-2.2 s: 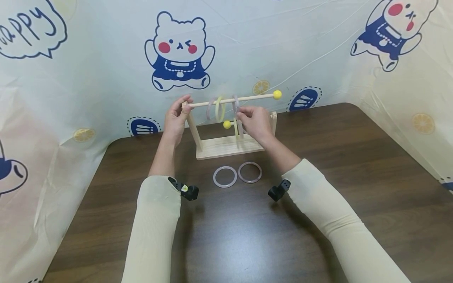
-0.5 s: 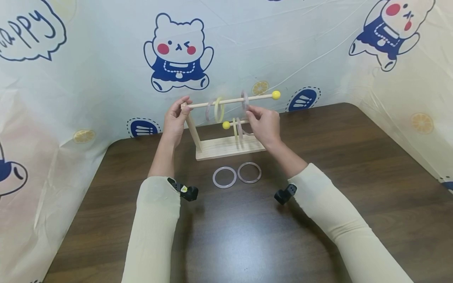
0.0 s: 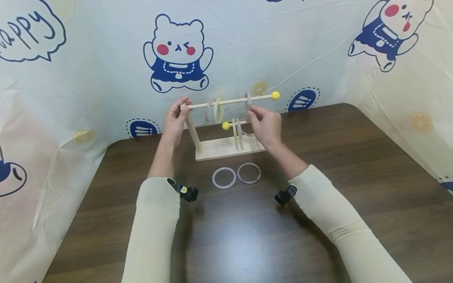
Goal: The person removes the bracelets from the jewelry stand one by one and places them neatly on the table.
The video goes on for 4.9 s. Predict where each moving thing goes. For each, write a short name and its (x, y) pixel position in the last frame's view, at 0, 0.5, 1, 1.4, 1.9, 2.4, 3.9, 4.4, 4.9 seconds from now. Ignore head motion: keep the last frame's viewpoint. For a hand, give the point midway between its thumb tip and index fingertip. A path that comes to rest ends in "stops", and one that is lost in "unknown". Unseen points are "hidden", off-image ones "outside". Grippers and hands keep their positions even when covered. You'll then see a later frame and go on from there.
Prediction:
translucent lavender bracelet: (248, 103) (253, 102) (257, 101) (261, 100) (266, 100) (271, 102) (273, 118) (271, 126) (270, 137)
right hand: (243, 108) (247, 107) (250, 107) (254, 107) (259, 107) (263, 107) (272, 121) (272, 126) (272, 137)

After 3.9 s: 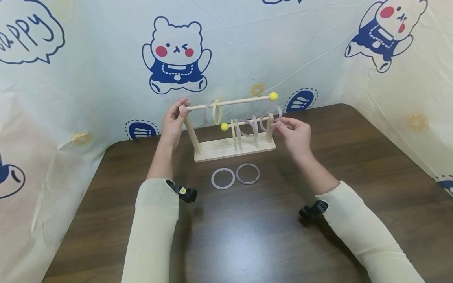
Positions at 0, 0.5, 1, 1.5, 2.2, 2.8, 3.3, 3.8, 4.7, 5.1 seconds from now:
translucent lavender bracelet: (271, 119) (269, 126) (268, 137) (273, 147) (272, 162) (272, 167) stops
right hand: (270, 121) (270, 127) (271, 137) (274, 145) (272, 158) (274, 163) (277, 165) (277, 166) (270, 155) (254, 139)

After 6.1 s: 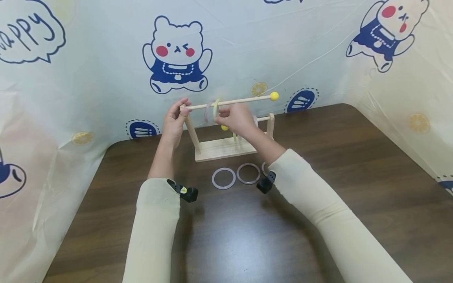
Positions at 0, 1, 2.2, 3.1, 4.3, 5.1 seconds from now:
yellow bracelet: (217, 111) (220, 110) (224, 107) (231, 103) (244, 100) (255, 100)
right hand: (209, 115) (211, 117) (217, 114) (223, 112) (235, 110) (245, 110)

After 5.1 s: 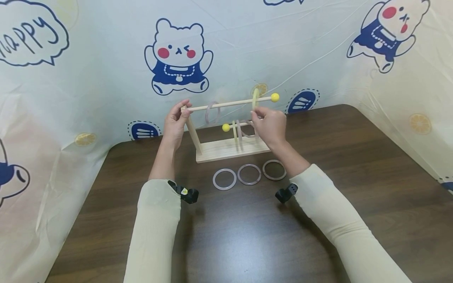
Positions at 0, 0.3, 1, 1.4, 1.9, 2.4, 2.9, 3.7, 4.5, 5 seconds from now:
yellow bracelet: (256, 101) (258, 101) (263, 101) (267, 101) (271, 100) (277, 102) (282, 106) (290, 118) (295, 142) (298, 154)
right hand: (246, 111) (247, 111) (253, 110) (257, 110) (261, 107) (266, 109) (276, 109) (290, 121) (297, 143) (302, 152)

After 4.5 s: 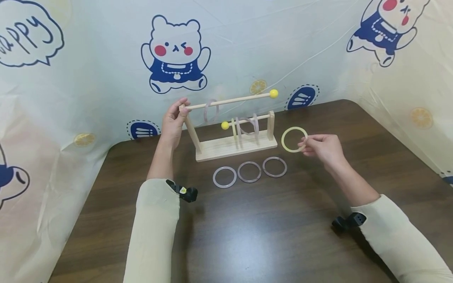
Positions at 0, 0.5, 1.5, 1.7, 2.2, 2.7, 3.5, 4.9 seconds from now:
yellow bracelet: (294, 139) (298, 151) (302, 160) (302, 160) (300, 162) stops
right hand: (297, 140) (302, 149) (306, 156) (306, 156) (304, 157) (304, 158) (305, 160) (239, 121)

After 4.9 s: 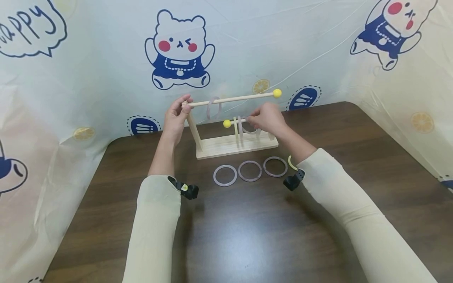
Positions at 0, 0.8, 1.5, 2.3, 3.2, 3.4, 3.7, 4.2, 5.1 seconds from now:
translucent pale pink bracelet: (214, 109) (214, 109) (213, 109) (213, 110) (217, 107) (221, 106) (225, 105) (230, 104) (237, 102)
right hand: (242, 120) (219, 122) (199, 117) (197, 116) (211, 114) (215, 112) (219, 111) (226, 109) (231, 109)

